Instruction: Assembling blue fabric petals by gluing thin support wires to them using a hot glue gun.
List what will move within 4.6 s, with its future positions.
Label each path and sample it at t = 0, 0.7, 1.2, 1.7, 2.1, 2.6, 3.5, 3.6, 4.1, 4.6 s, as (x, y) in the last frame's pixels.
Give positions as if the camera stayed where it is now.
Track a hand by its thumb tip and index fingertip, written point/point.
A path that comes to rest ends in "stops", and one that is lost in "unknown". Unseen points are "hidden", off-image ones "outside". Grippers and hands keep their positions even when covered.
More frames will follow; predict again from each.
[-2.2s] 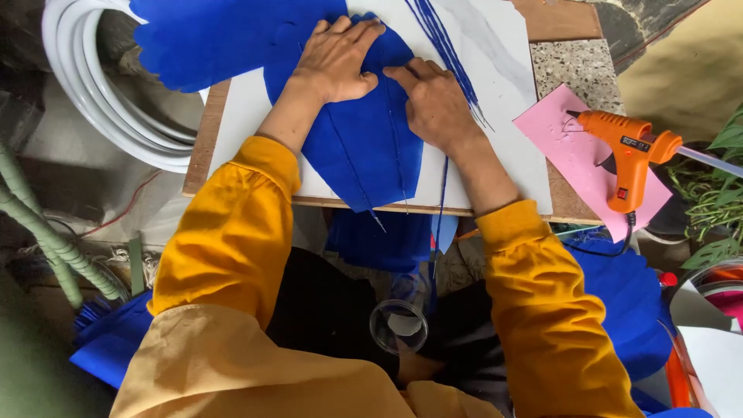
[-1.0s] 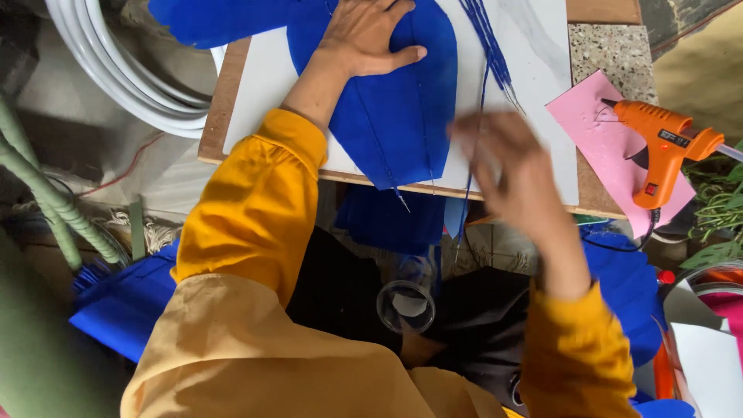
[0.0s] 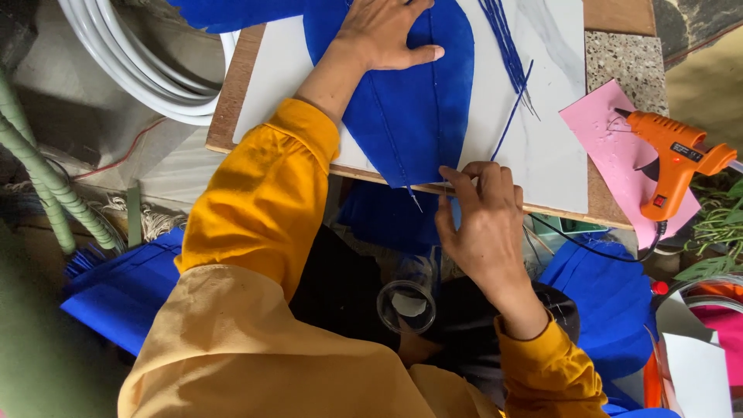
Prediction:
blue scalloped fabric petal with wire ribs: (397, 87) (412, 81) (425, 89) (421, 100) (440, 121) (426, 105) (424, 104) (425, 103) (446, 107) (445, 107)
thin blue support wire: (497, 151) (497, 151) (497, 151) (541, 122) (585, 94) (440, 96) (446, 105) (445, 103) (453, 118) (463, 126)
left hand: (437, 52)/outside (447, 37)/outside (396, 108)/(396, 92) (418, 141)/(417, 115) (461, 163)/(443, 121) (418, 124)/(401, 85) (429, 123)/(402, 79) (427, 126)/(402, 79) (425, 119)/(410, 70) (422, 121)/(406, 71)
right hand: (447, 199)/(446, 168) (526, 249)/(521, 245) (493, 210)/(468, 210) (501, 220)/(495, 216) (600, 202)/(601, 208) (518, 140)/(518, 141) (526, 151)/(517, 144) (544, 157)/(546, 148) (632, 223)/(606, 213) (553, 212)/(555, 198)

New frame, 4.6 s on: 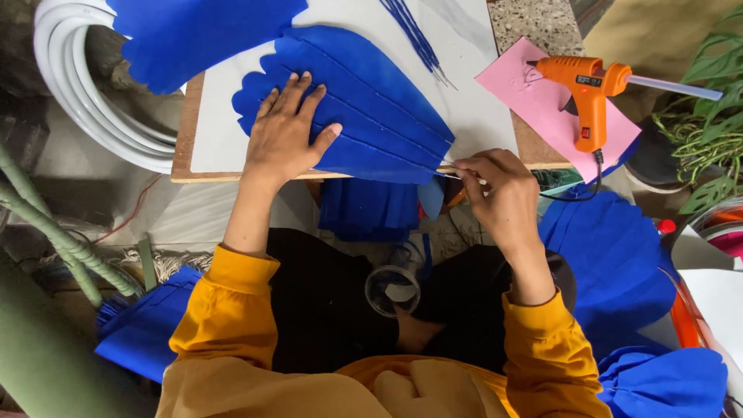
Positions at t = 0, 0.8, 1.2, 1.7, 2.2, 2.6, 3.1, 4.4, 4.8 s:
blue scalloped fabric petal with wire ribs: (344, 107) (341, 109) (343, 110) (347, 107) (357, 112) (356, 111) (358, 111) (362, 122) (357, 119)
orange hot glue gun: (585, 84) (585, 84) (585, 84) (585, 84) (585, 84) (576, 83) (649, 63) (348, 21) (332, 25)
thin blue support wire: (369, 120) (355, 126) (357, 127) (372, 119) (375, 130) (372, 129) (371, 130) (364, 143) (354, 137)
left hand: (339, 125)/(318, 88) (335, 129)/(318, 94) (336, 128)/(320, 95) (340, 131)/(325, 96) (342, 127)/(336, 88) (343, 126)/(337, 88) (349, 126)/(342, 90) (342, 121)/(333, 87) (338, 120)/(336, 91)
right hand: (465, 174)/(460, 161) (455, 175)/(453, 171) (457, 172)/(457, 171) (463, 171)/(461, 167) (591, 119)/(639, 98) (561, 115)/(578, 111) (621, 83)/(619, 82) (347, 53)/(351, 59) (333, 42)/(351, 54)

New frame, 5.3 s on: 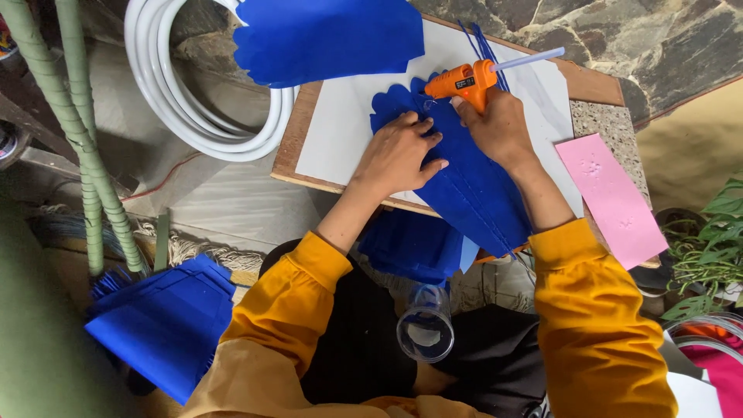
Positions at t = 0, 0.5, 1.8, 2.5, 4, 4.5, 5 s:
blue scalloped fabric petal with wire ribs: (457, 166) (456, 167) (464, 160) (466, 160) (451, 151) stops
orange hot glue gun: (469, 81) (468, 82) outside (657, 195) (644, 198) stops
thin blue support wire: (463, 186) (463, 186) (469, 189) (469, 186) (453, 165) stops
left hand: (442, 160)/(441, 137) (442, 160)/(440, 137) (447, 164)/(440, 137) (446, 164)/(442, 140) (430, 147)/(412, 120) (428, 147)/(418, 110) (430, 150)/(422, 109)
right hand: (459, 99)/(472, 113) (459, 100)/(475, 113) outside/(713, 139) (628, 212)/(640, 206) (487, 170)/(477, 149) (481, 170)/(471, 151) (473, 168)/(464, 152)

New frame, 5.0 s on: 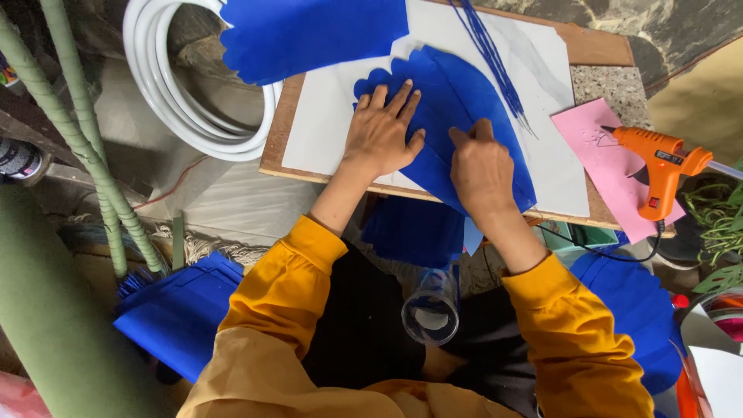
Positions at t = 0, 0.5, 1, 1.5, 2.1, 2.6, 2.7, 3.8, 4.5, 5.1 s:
blue scalloped fabric petal with wire ribs: (443, 130) (445, 130) (443, 130) (446, 128) (448, 141) (436, 134) (450, 138) (441, 134) (432, 127) (428, 126)
orange hot glue gun: (662, 157) (662, 157) (662, 157) (662, 157) (662, 157) (662, 157) (662, 157) (556, 91) (482, 70) (484, 67)
thin blue support wire: (441, 137) (441, 137) (441, 137) (441, 137) (441, 137) (441, 137) (441, 137) (442, 146) (437, 140) (414, 126)
left hand: (422, 132)/(411, 91) (420, 135)/(416, 95) (422, 136)/(414, 94) (422, 130)/(416, 87) (410, 120)/(404, 97) (408, 89)/(405, 67) (401, 119)/(414, 107) (444, 190)/(440, 199) (436, 173)/(435, 166) (404, 147)/(409, 142)
right hand: (465, 146)/(456, 130) (468, 148)/(454, 135) (475, 153)/(467, 142) (487, 181)/(486, 150) (612, 265)/(628, 244) (643, 222)/(693, 205) (633, 205)/(680, 187) (524, 119)/(520, 109) (469, 93)/(472, 92) (470, 88)/(468, 90)

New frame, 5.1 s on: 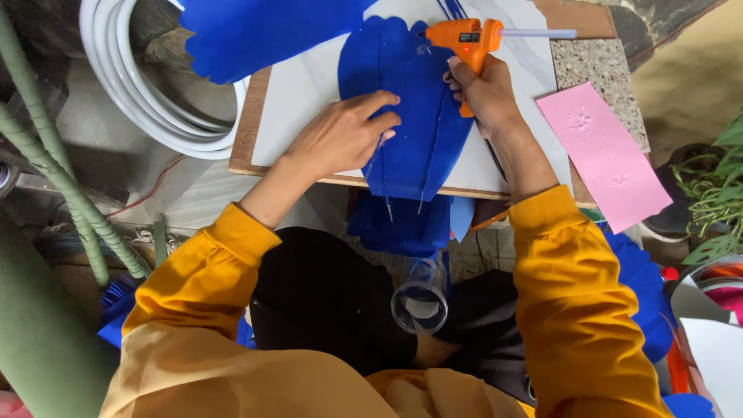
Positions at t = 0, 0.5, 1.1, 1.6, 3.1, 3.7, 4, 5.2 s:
orange hot glue gun: (468, 38) (466, 27) (456, 21) (454, 18) (453, 17) (453, 23) (453, 30) (463, 90)
right hand: (454, 62)/(451, 63) (451, 52)/(455, 50) (442, 46)/(453, 45) (443, 43)/(453, 43) (443, 37)/(454, 45) (446, 43)/(457, 60) (447, 49)/(459, 60) (461, 112)/(488, 131)

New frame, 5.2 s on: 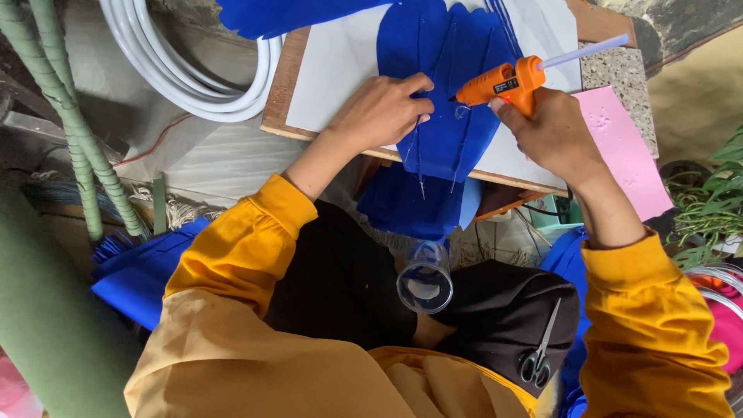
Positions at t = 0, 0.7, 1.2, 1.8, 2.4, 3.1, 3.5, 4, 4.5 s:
orange hot glue gun: (506, 86) (508, 124) (509, 145) (506, 163) (629, 173) (655, 138) (654, 147) stops
thin blue support wire: (430, 86) (428, 90) (429, 90) (432, 88) (431, 86) (442, 93) stops
left hand: (415, 110)/(423, 111) (415, 110)/(422, 112) (418, 110)/(423, 112) (418, 110)/(425, 110) (420, 113)/(427, 107) (438, 126)/(446, 110) (453, 123)/(449, 101) (439, 64)/(439, 45) (409, 39)/outside
right hand: (499, 107)/(521, 129) (502, 145)/(520, 162) (503, 167)/(522, 181) (505, 186)/(523, 189) (615, 187)/(587, 192) (637, 157)/(639, 162) (557, 219)/(569, 203) (492, 160)/(498, 150) (484, 164)/(489, 156)

